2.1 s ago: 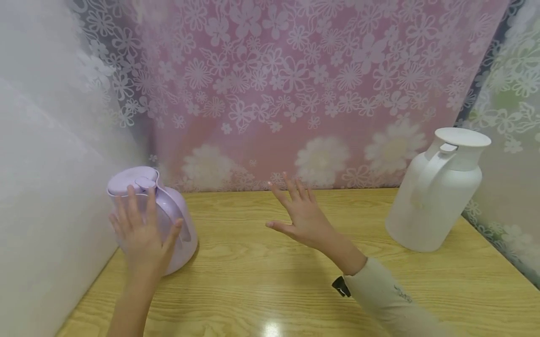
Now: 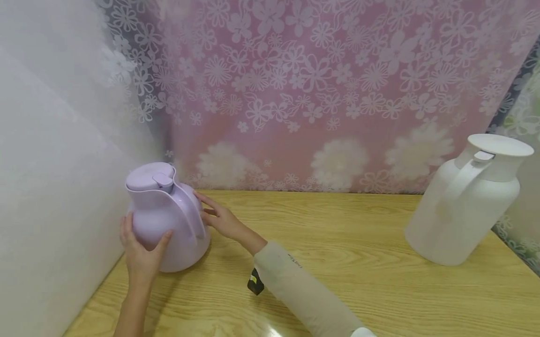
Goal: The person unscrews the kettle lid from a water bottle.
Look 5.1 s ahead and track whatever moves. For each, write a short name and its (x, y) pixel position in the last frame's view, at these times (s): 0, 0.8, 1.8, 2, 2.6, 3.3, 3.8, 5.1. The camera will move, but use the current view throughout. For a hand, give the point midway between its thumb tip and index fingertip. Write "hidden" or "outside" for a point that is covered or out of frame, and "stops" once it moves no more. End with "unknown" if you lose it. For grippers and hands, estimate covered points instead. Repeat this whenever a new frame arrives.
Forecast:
purple kettle body: (170, 225) (169, 225) (190, 229) (196, 228) (214, 230) (234, 234) (244, 236) (270, 239)
purple kettle lid: (150, 175) (151, 175) (175, 175) (182, 173) (201, 173) (224, 176) (237, 177) (267, 181)
left hand: (158, 222) (157, 221) (174, 222) (181, 221) (196, 222) (217, 224) (228, 225) (254, 226)
right hand: (203, 203) (204, 200) (224, 206) (231, 207) (248, 211) (269, 216) (280, 220) (305, 228)

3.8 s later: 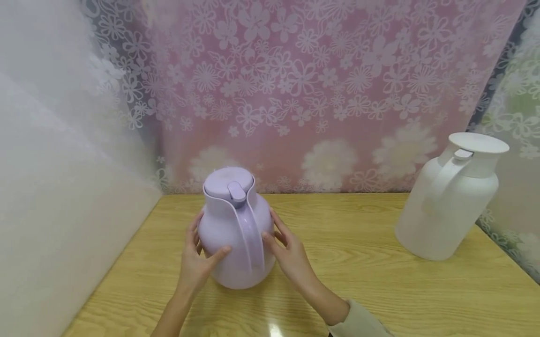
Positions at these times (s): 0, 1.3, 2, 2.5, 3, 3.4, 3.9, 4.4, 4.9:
purple kettle body: (237, 238) (261, 240) stops
purple kettle lid: (229, 181) (258, 183) stops
left hand: (221, 228) (246, 228) (248, 229) (248, 230) stops
right hand: (272, 221) (297, 227) (299, 229) (298, 230) (296, 232) (296, 232) (302, 229) (299, 237) (275, 246)

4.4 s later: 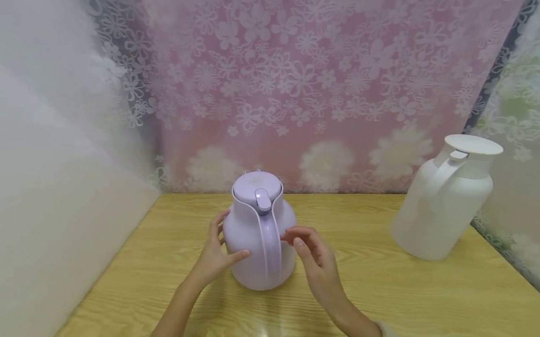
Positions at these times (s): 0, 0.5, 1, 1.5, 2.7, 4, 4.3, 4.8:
left hand: (244, 229) (244, 230) (243, 229) (233, 204) (275, 196) stops
right hand: (296, 234) (272, 243) stops

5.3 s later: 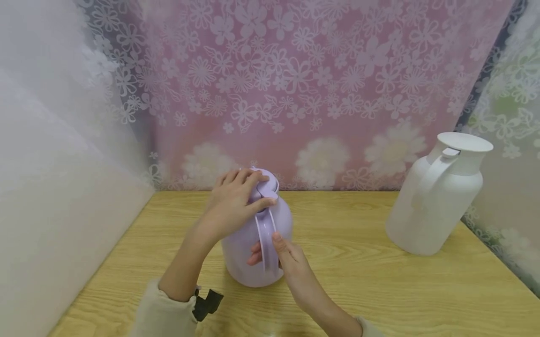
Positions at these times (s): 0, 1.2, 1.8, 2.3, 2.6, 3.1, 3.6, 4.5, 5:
left hand: (277, 189) (282, 183) (265, 186) (267, 185) (268, 183) (265, 180) (260, 183) stops

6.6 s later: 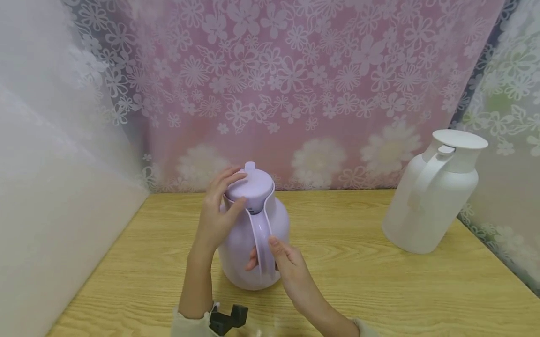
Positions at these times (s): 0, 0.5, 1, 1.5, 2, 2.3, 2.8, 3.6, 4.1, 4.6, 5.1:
left hand: (253, 186) (256, 190) (254, 188) (258, 189) (250, 186) (255, 189) (248, 186) (249, 188) (254, 191) (263, 191) (242, 186)

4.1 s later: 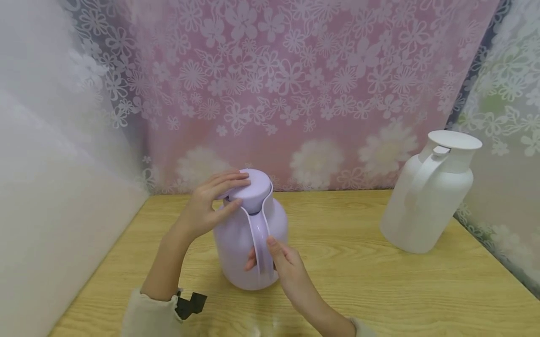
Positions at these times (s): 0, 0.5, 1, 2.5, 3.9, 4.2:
purple kettle lid: (249, 184) (250, 185) (248, 185) (251, 184) (240, 170) (227, 164)
left hand: (252, 192) (261, 192) (241, 187) (264, 183) (245, 167) (232, 161)

